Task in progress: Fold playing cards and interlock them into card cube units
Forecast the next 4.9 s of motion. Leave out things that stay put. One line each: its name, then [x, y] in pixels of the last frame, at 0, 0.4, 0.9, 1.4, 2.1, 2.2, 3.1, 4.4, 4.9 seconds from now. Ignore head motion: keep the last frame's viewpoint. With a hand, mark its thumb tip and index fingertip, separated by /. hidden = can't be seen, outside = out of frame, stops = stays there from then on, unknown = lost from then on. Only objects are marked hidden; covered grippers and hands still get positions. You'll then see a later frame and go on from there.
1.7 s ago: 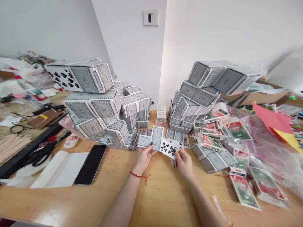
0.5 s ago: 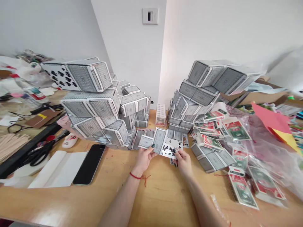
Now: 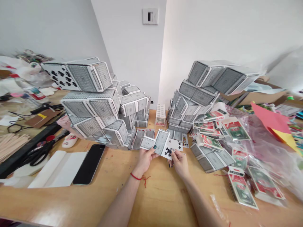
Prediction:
interlocked folded grey-backed card unit: [157, 143] [153, 150] [155, 153] [157, 155] [154, 152] [154, 152] [154, 152] [166, 143] [166, 146]
many-pip clubs playing card: [169, 150] [156, 167] [156, 167] [156, 167] [156, 164] [156, 163] [156, 162] hidden hidden
left hand: [156, 149]/[155, 142] [145, 141]/[146, 134] [151, 142]/[149, 139] [152, 143]/[151, 140] [147, 141]/[145, 138] [146, 141]/[144, 138] [145, 141]/[144, 139] [164, 154]/[164, 148] [161, 152]/[162, 153]
right hand: [171, 151]/[170, 158] [158, 169]/[156, 170] [155, 165]/[157, 170] [155, 164]/[156, 164] [157, 166]/[155, 165] [157, 165]/[156, 166] [157, 164]/[156, 166] [165, 151]/[165, 157] [163, 153]/[163, 159]

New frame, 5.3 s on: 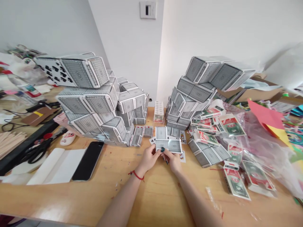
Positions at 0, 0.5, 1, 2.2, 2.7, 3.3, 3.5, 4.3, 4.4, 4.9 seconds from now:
interlocked folded grey-backed card unit: [166, 143] [166, 143] [166, 143] [154, 138] [153, 139] [152, 140] [152, 140] [152, 140] [152, 140] [149, 141]
clubs face card: [182, 158] [182, 158] hidden [172, 157] [172, 159] [173, 146] [173, 146] [173, 145] [172, 146] [166, 149]
left hand: [162, 151]/[161, 152] [160, 150]/[159, 155] [161, 148]/[160, 156] [153, 146]/[150, 137] [150, 145]/[148, 137] [152, 144]/[149, 137] stops
right hand: [164, 148]/[164, 157] [163, 149]/[162, 157] [166, 149]/[162, 157] [172, 161]/[177, 147] [173, 158]/[176, 151] [176, 148]/[180, 148] [176, 148]/[181, 148] [176, 147]/[179, 147] [175, 148]/[177, 147] [169, 151]/[167, 151]

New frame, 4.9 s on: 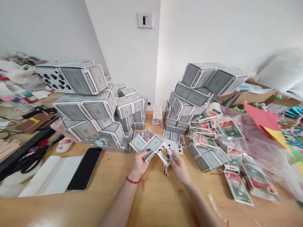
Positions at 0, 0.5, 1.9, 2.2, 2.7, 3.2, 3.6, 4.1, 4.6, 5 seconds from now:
interlocked folded grey-backed card unit: [149, 146] [152, 149] [160, 167] [162, 172] [158, 170] [158, 168] [159, 169] [158, 169] [158, 170] [160, 173]
clubs face card: [165, 154] [165, 156] [172, 155] [171, 158] [168, 157] stops
left hand: [150, 150]/[150, 143] [152, 149]/[155, 145] [157, 155]/[160, 148] [157, 161]/[162, 158] [157, 160]/[160, 158] [157, 158]/[160, 157] [158, 158]/[161, 158] [158, 158]/[161, 158] [157, 157]/[159, 158] [160, 160]/[158, 160]
right hand: [168, 156]/[167, 156] [168, 155]/[167, 158] [173, 152]/[174, 155] [171, 154]/[172, 157] [169, 154]/[171, 159] [171, 153]/[172, 157] [169, 154]/[170, 159] [168, 154]/[169, 159] [168, 155]/[167, 158] [166, 157]/[168, 161]

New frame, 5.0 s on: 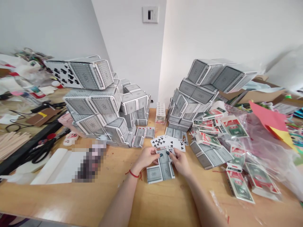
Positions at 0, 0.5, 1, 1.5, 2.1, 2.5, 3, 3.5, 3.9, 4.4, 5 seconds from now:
interlocked folded grey-backed card unit: [162, 168] [161, 167] [158, 166] [159, 165] [159, 168] [159, 168] [158, 168] [157, 168] [161, 164] [166, 148] [159, 135]
left hand: [162, 156]/[160, 156] [159, 151]/[159, 154] [158, 149]/[158, 154] [158, 148]/[158, 153] [160, 150]/[159, 155] [161, 152]/[159, 154] [162, 153]/[160, 153] [162, 152]/[161, 155] [158, 148]/[159, 144] [157, 148]/[156, 139] [151, 145]/[151, 138]
right hand: [169, 153]/[170, 157] [168, 154]/[164, 151] [166, 156]/[161, 150] [169, 150]/[167, 155] [165, 153]/[166, 158] [163, 153]/[165, 158] [163, 155]/[163, 160] [161, 155]/[163, 162] [177, 147]/[175, 146] [180, 147]/[184, 141] [181, 146]/[182, 148]

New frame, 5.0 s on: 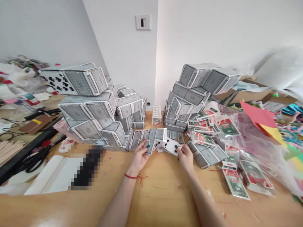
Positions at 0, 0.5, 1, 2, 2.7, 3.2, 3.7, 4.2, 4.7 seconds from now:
interlocked folded grey-backed card unit: [155, 137] [154, 137] [155, 137] [153, 139] [155, 140] [157, 141] [158, 142] [159, 143] [162, 145]
low clubs playing card: [172, 147] [174, 147] [165, 151] [164, 152] [163, 153] [163, 154] [164, 155] stops
right hand: [177, 147]/[179, 149] [181, 150]/[180, 153] [170, 155]/[170, 157] [166, 154]/[165, 153] [168, 155]/[168, 155] [168, 155]/[167, 155] [166, 154]/[167, 157] [165, 154]/[169, 160] [164, 154]/[167, 161]

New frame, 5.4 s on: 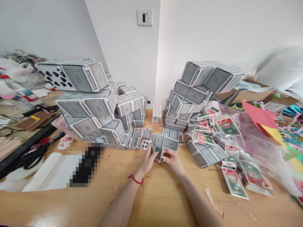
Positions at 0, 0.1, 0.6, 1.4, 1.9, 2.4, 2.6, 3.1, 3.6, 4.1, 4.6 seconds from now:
interlocked folded grey-backed card unit: [163, 144] [163, 145] [164, 145] [161, 145] [151, 137] [154, 155] [151, 153] [151, 151] [147, 149] stops
left hand: [159, 151]/[159, 146] [162, 154]/[159, 146] [162, 154]/[159, 149] [158, 152]/[156, 150] [151, 145]/[146, 139] [148, 145]/[144, 138] [144, 143]/[142, 139] [144, 142]/[141, 140] [142, 141]/[139, 139] stops
right hand: [161, 158]/[161, 157] [160, 157]/[160, 157] [160, 157]/[161, 161] [158, 156]/[158, 159] [162, 151]/[161, 151] unknown

